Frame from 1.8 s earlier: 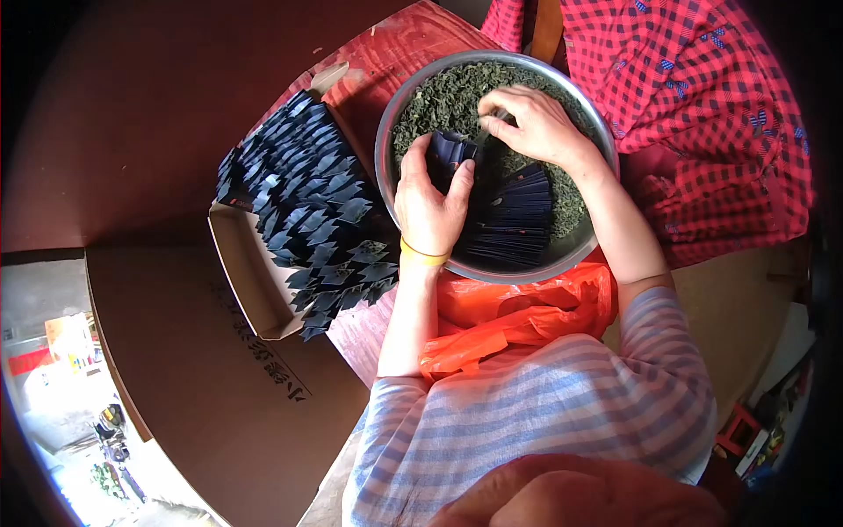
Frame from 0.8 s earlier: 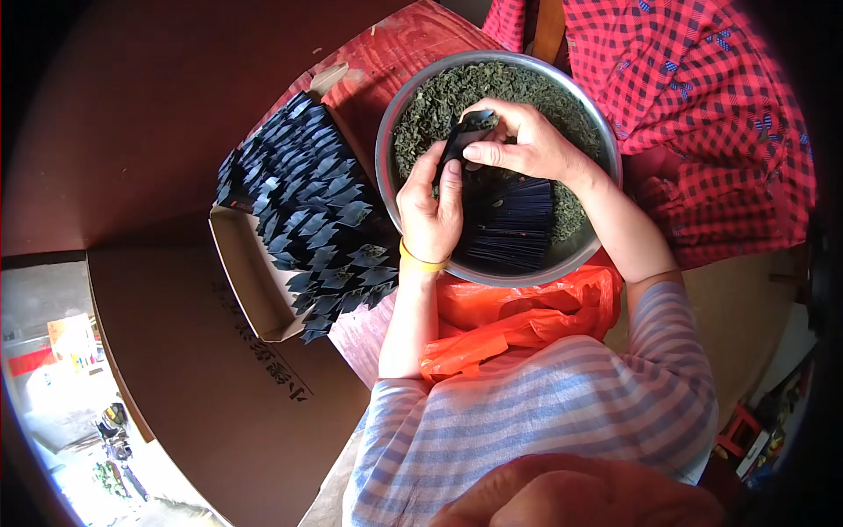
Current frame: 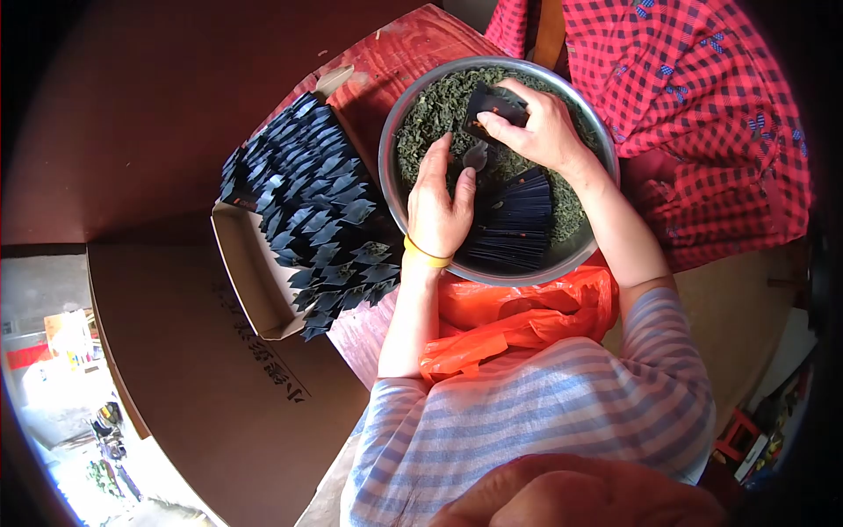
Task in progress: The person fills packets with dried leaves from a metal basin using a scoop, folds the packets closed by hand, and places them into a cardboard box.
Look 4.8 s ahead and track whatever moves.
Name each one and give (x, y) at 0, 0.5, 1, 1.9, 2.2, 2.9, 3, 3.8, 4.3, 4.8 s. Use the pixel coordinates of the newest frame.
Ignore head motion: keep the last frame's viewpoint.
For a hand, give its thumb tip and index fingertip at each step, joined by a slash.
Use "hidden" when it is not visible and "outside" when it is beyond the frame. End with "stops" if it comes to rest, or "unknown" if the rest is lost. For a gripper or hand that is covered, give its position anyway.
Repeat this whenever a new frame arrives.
black foil packet: (495, 112) (475, 143) (489, 150) (469, 129) (479, 142) (501, 108) (495, 107) (481, 122) (481, 104) (483, 130)
left hand: (468, 172)/(446, 138) (471, 174)/(442, 128) (473, 190)/(465, 127) (468, 175)/(438, 125) (468, 176)/(445, 125) (473, 179)/(446, 130) (474, 180)/(448, 133) unknown
right hand: (482, 123)/(485, 102) (472, 155)/(468, 124) (471, 164)/(464, 131) (473, 150)/(472, 127) (465, 160)/(459, 131) (473, 122)/(473, 100) (479, 112)/(481, 88) (469, 121)/(464, 103) (473, 115)/(469, 100) (476, 136)/(476, 125)

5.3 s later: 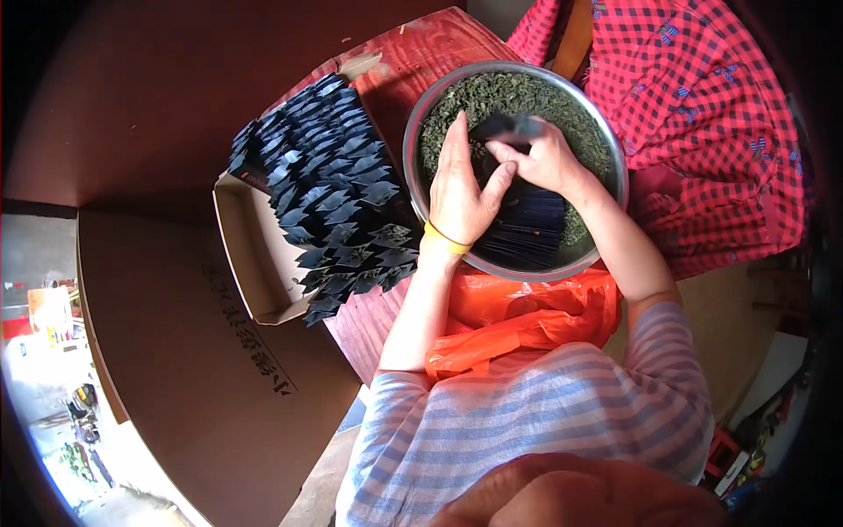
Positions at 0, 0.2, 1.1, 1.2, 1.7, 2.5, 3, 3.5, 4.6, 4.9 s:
black foil packet: (506, 132) (500, 151) (470, 150) (479, 148) (455, 111) (243, 192) (231, 201) hidden hidden hidden
left hand: (508, 167)/(462, 117) (516, 169)/(462, 114) (475, 148)/(465, 140) (481, 150)/(471, 140) (495, 164)/(478, 146) (518, 197)/(519, 176) (507, 179)/(501, 166) (516, 191)/(507, 175) (540, 249)/(537, 231) (550, 237)/(546, 222)
right hand: (493, 146)/(492, 132) (488, 159)/(490, 141) (494, 157)/(489, 146) (500, 146)/(495, 137) (496, 60)/(493, 54) (245, 157)/(244, 153) (442, 178)/(437, 169) (548, 293)/(556, 284) (626, 199)/(629, 189) (604, 216)/(613, 195)

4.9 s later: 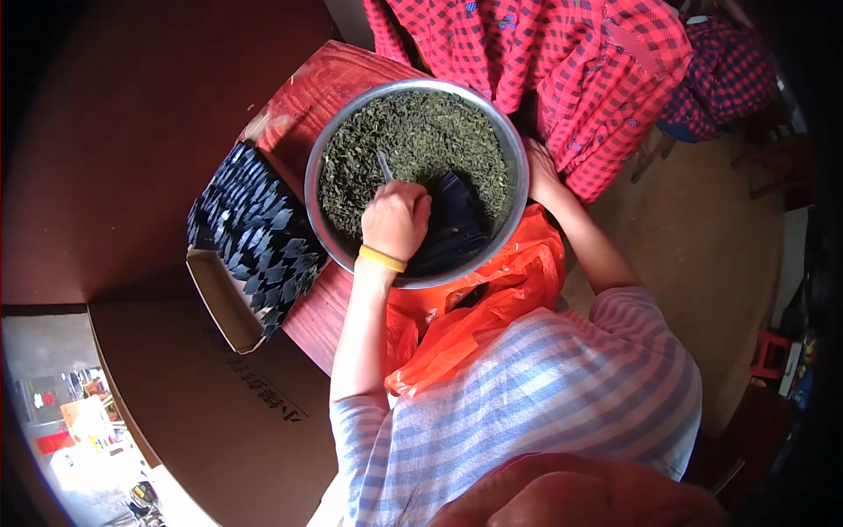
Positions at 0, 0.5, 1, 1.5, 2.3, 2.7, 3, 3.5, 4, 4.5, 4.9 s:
black foil packet: hidden hidden (432, 197) (432, 197) (421, 199) (392, 187) (381, 199) stops
left hand: (429, 198)/(423, 187) (439, 204)/(435, 199) (416, 198)/(411, 195) (396, 204)/(393, 203) (398, 210)/(396, 205) (375, 196)/(373, 188) (389, 203)/(382, 182) (385, 206)/(370, 183) (391, 207)/(364, 197) (397, 199)/(366, 200) (390, 197)/(365, 198)
right hand: (505, 160)/(508, 137) (516, 169)/(509, 149) (430, 172)/(423, 165) (408, 195)/(409, 189) (408, 186)/(408, 181) (387, 175)/(387, 172) (371, 190)/(361, 181) (382, 187)/(373, 185) (375, 213)/(378, 198) (371, 158)/(375, 147) (376, 157)/(374, 148)

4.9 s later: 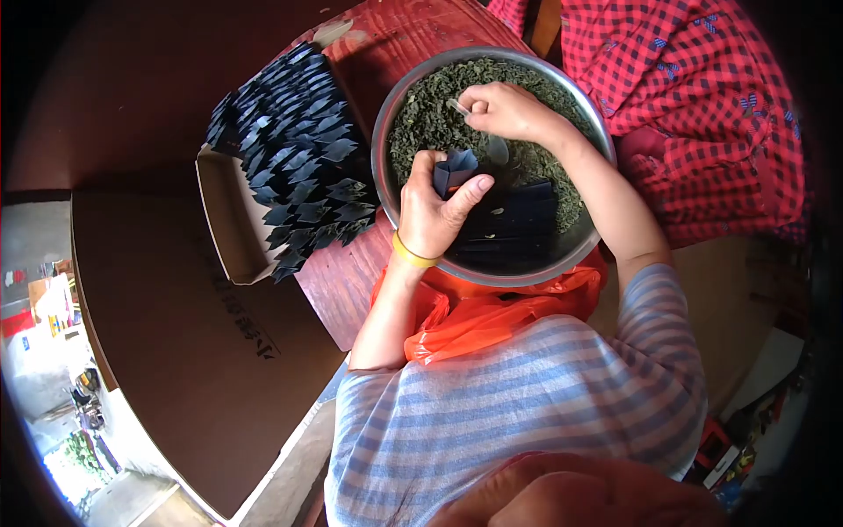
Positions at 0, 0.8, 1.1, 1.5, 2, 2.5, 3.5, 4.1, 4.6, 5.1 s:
black foil packet: (454, 173) (446, 171) (440, 174) (440, 174) (440, 168) (440, 169) (438, 174) (441, 174) (444, 171) (440, 162)
clear plastic scoop: (487, 140) (467, 135) (472, 112) (458, 140) (476, 129) (464, 127) (473, 124) (468, 137) (476, 112) (488, 136)
left hand: (490, 181)/(452, 164) (485, 175)/(448, 164) (484, 173)/(444, 162) (483, 173)/(443, 161) (481, 171)/(445, 157) (480, 172)/(442, 156) (479, 172)/(444, 157) (477, 173)/(443, 159) (476, 172)/(445, 158) (448, 158)/(428, 125)
right hand: (470, 121)/(469, 110) (455, 109)/(460, 116) (480, 71)/(474, 86) (463, 125)/(469, 121) (472, 106)/(479, 106) (464, 90)/(467, 101) (482, 127)/(491, 116) (482, 117)/(485, 114) (483, 82)/(485, 85) (468, 161)/(452, 140)

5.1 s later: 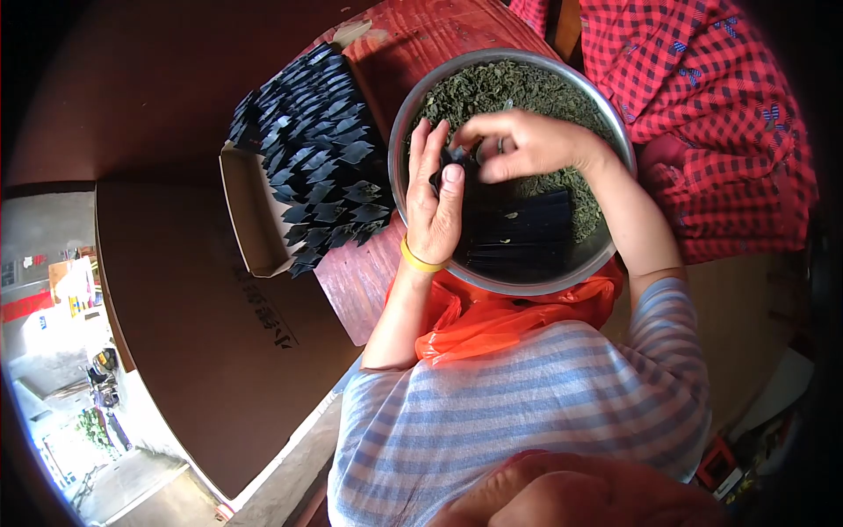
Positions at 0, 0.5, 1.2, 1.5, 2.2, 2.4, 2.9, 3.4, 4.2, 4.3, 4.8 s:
black foil packet: (456, 166) (472, 127) (502, 129) (487, 133) (497, 133) (504, 134) (497, 151) (502, 167) (499, 123) (503, 126) (495, 130)
left hand: (460, 164)/(441, 130) (461, 167)/(461, 147) (469, 171)/(466, 147) (466, 173)/(448, 139) (476, 176)/(456, 142) (475, 174)/(454, 138) (479, 172)/(464, 141) (471, 165)/(472, 159) (466, 159)/(457, 139) (466, 161)/(455, 139) (464, 159)/(448, 128)
right hand: (481, 167)/(466, 145) (483, 156)/(467, 128) (480, 146)/(467, 126) (474, 126)/(458, 105) (490, 107)/(475, 97) (486, 109)/(470, 97) (477, 126)/(457, 106) (502, 151)/(475, 99) (494, 117)/(486, 99) (492, 115)/(485, 99) (480, 129)/(470, 105)

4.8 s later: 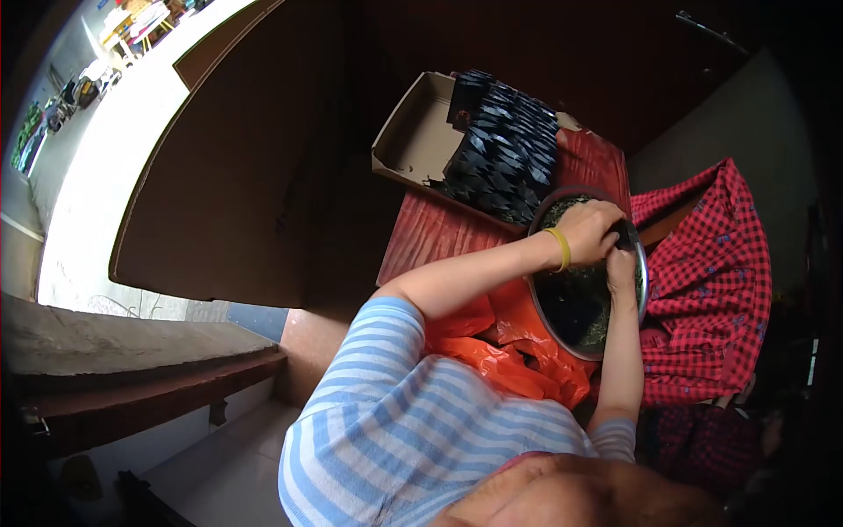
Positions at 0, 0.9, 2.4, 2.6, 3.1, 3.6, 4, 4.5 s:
black foil packet: (619, 237) (453, 103) hidden hidden hidden hidden hidden hidden
left hand: (612, 232)/(618, 214) (452, 99)/(449, 92) (590, 239)/(586, 239) (587, 240)/(583, 239) (590, 268)/(603, 226) (584, 277)/(605, 241) (589, 275)/(608, 238) (591, 259)/(584, 223)
right hand: (601, 232)/(604, 219) (597, 232)/(592, 222) (626, 240)/(617, 236) (621, 244)/(611, 241) (611, 243)/(610, 238) (592, 258)/(588, 244) (606, 256)/(595, 242) (587, 263)/(589, 254)

